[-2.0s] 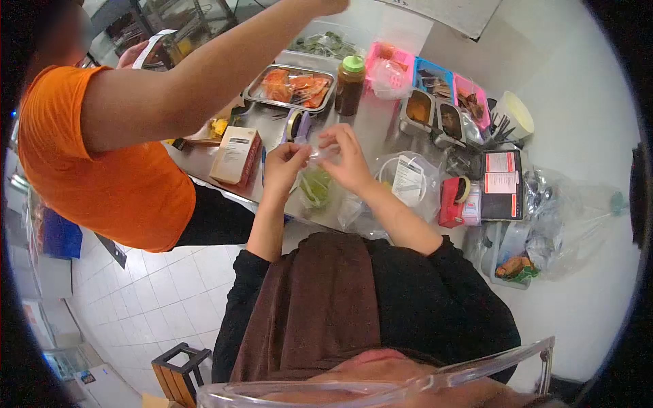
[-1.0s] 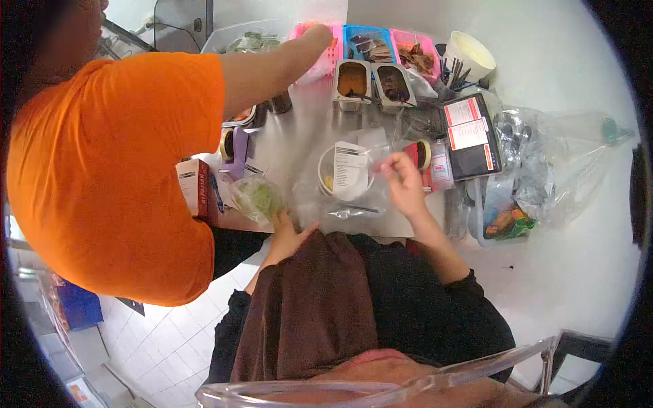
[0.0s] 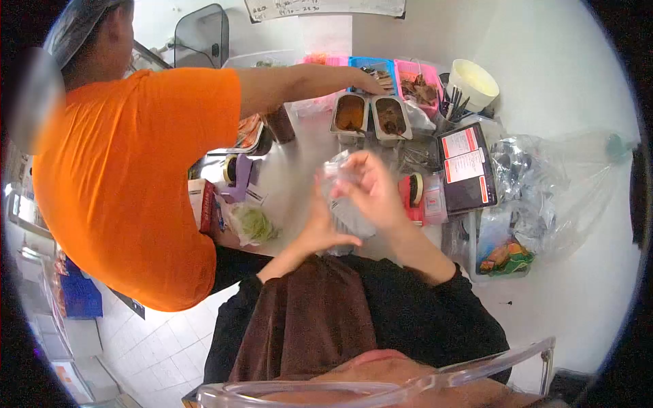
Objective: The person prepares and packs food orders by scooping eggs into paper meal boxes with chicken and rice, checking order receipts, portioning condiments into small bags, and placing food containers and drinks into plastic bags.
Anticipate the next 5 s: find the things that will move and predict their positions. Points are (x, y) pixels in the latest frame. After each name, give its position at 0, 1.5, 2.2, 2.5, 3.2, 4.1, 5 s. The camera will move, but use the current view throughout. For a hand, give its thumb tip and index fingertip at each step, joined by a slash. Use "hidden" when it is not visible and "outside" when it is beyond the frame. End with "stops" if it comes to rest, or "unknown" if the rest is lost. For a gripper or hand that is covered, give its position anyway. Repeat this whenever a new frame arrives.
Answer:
bagged green drink cup: (251, 222) (245, 222) (238, 227) (239, 229) (233, 233) (230, 235) (307, 198)
bagged round food bowl with receipt: (349, 216) (311, 247) (297, 252) (295, 253) (292, 254) (291, 256) (276, 248)
left hand: (360, 228)/(337, 178) (299, 257)/(296, 245) (285, 257)/(284, 244) (284, 257)/(283, 245) (282, 253)/(278, 247) (281, 255)/(277, 249) (254, 242)/(257, 243)
right hand: (339, 186)/(345, 167) (233, 194)/(238, 193) (220, 201)/(220, 196) (220, 204)/(218, 197) (233, 227)/(226, 221) (224, 214)/(225, 206) (318, 167)/(303, 142)

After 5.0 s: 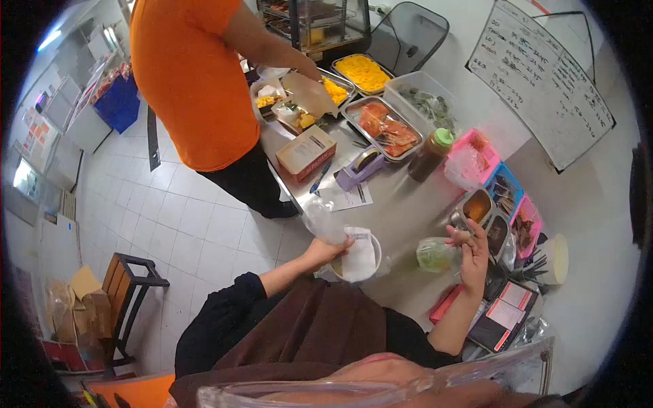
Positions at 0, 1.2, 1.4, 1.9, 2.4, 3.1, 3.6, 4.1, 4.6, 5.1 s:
bagged green drink cup: (437, 255) (420, 270) (428, 274) stops
bagged round food bowl with receipt: (356, 255) (351, 240) (352, 241) (364, 245) (371, 244) (371, 237) (372, 239) (369, 249) (370, 250) (376, 253)
left hand: (354, 240)/(351, 240) (372, 237)/(371, 233) (377, 233)/(377, 231) (390, 239)/(385, 235) (391, 240)/(387, 236) (389, 245)/(396, 233) (395, 243)/(395, 239) (386, 239)/(389, 233) (386, 242)/(389, 238) (387, 241)/(387, 240)
right hand: (462, 243)/(471, 218) (455, 264)/(453, 262) (489, 281)/(488, 282) (490, 280)/(490, 280) (416, 266)/(418, 266) (397, 252)/(398, 248) (398, 253)/(409, 248) (388, 251)/(392, 248) (393, 248)/(400, 243) (389, 257)/(388, 255)

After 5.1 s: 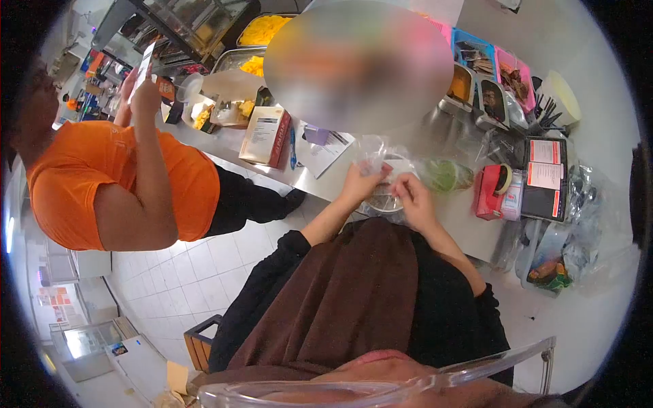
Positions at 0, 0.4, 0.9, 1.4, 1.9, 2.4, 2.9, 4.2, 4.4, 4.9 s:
bagged round food bowl with receipt: (389, 184) (387, 185) (425, 183) (453, 163) stops
clear plastic carrier bag: hidden hidden hidden hidden hidden hidden hidden (530, 301) (558, 338) (547, 276)
left hand: (388, 171)/(387, 170) (371, 181)/(352, 150) (534, 196)/(550, 196) (532, 278)/(532, 275) (471, 208)/(468, 189) (394, 220)/(385, 200) (403, 217)/(400, 201) (491, 277)/(505, 270) (494, 282)/(503, 274) (529, 271)/(529, 266)
right hand: (399, 186)/(397, 184) (447, 219)/(447, 217) (508, 292)/(511, 294) (508, 286)/(508, 285) (505, 287)/(508, 286) (518, 278)/(516, 278) (514, 281)/(515, 281) (540, 317)/(541, 316) (559, 352)/(558, 353) (521, 279)/(537, 272)

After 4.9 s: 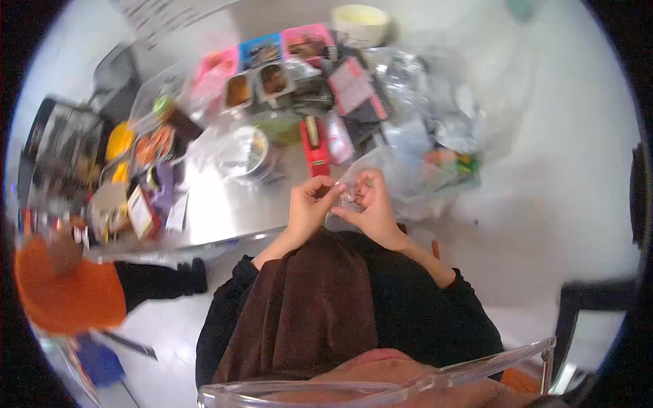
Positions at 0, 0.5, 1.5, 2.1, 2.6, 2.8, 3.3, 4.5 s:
clear plastic carrier bag: (381, 175) (222, 200) (190, 225) (195, 209) (209, 207) (199, 211) (192, 224) (223, 208)
left hand: (342, 188)/(340, 183) (231, 223)/(229, 224) (180, 240)/(175, 221) (166, 215)/(154, 213) (170, 218)/(172, 218) (163, 218)/(169, 221) (162, 245)/(159, 244) (150, 210)/(126, 220)
right hand: (341, 203)/(354, 182) (245, 221)/(245, 216) (238, 216)/(242, 213) (261, 203)/(262, 194) (292, 174)/(294, 172) (277, 185)/(272, 165) (243, 188)/(245, 179) (241, 221)/(231, 209)

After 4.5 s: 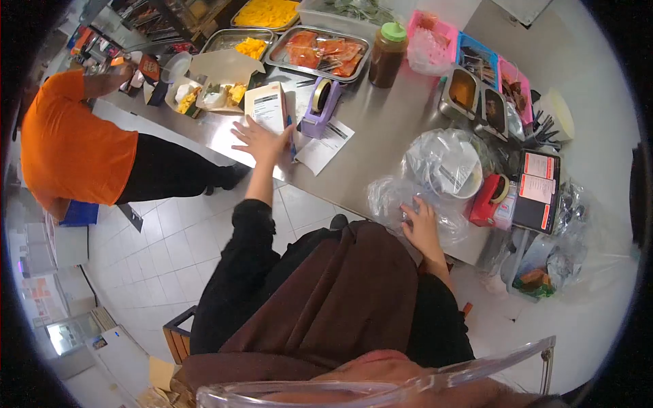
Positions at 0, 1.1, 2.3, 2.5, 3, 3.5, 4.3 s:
closed paper meal box with receipt: (266, 109) (429, 222) (416, 220) stops
clear plastic carrier bag: (410, 207) (448, 223) (433, 222) (423, 221) (435, 230) (432, 237) (466, 252)
left hand: (291, 128)/(244, 117) (402, 230)/(431, 205) (397, 212)/(382, 204) (386, 232)/(385, 236) (401, 242)/(399, 250) (402, 225)/(399, 211) (423, 290)/(431, 195)
right hand: (407, 223)/(405, 206) (464, 231)/(465, 222) (519, 116)/(520, 118) (520, 113)/(522, 114) (414, 258)/(407, 252) (476, 248)/(482, 244) (547, 236)/(531, 234)

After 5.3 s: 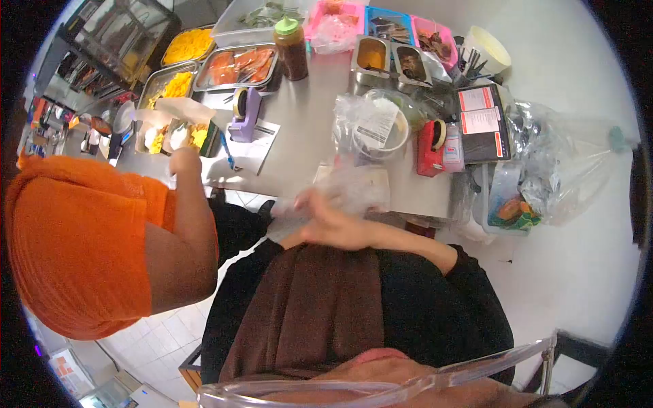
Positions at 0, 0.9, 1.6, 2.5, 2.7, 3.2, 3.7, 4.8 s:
closed paper meal box with receipt: (353, 189) (365, 183) (305, 182) (322, 158) (327, 154) (329, 154) (331, 153) (315, 132)
clear plastic carrier bag: (333, 196) (365, 177) (312, 168) (317, 174) (332, 173) (301, 152) (301, 153) (308, 127)
left hand: (347, 204)/(341, 176) (356, 168)/(355, 159) (294, 172)/(285, 170) (313, 187)/(312, 181) (319, 174)/(319, 169) (309, 172)/(307, 168) (309, 172)/(305, 167) (295, 137)/(297, 130)
right hand: (300, 232)/(294, 203) (372, 213)/(358, 210) (428, 89)/(430, 93) (325, 166)/(325, 165) (325, 171)/(324, 167) (316, 178)/(312, 173) (320, 172)/(317, 162) (447, 182)/(452, 180)

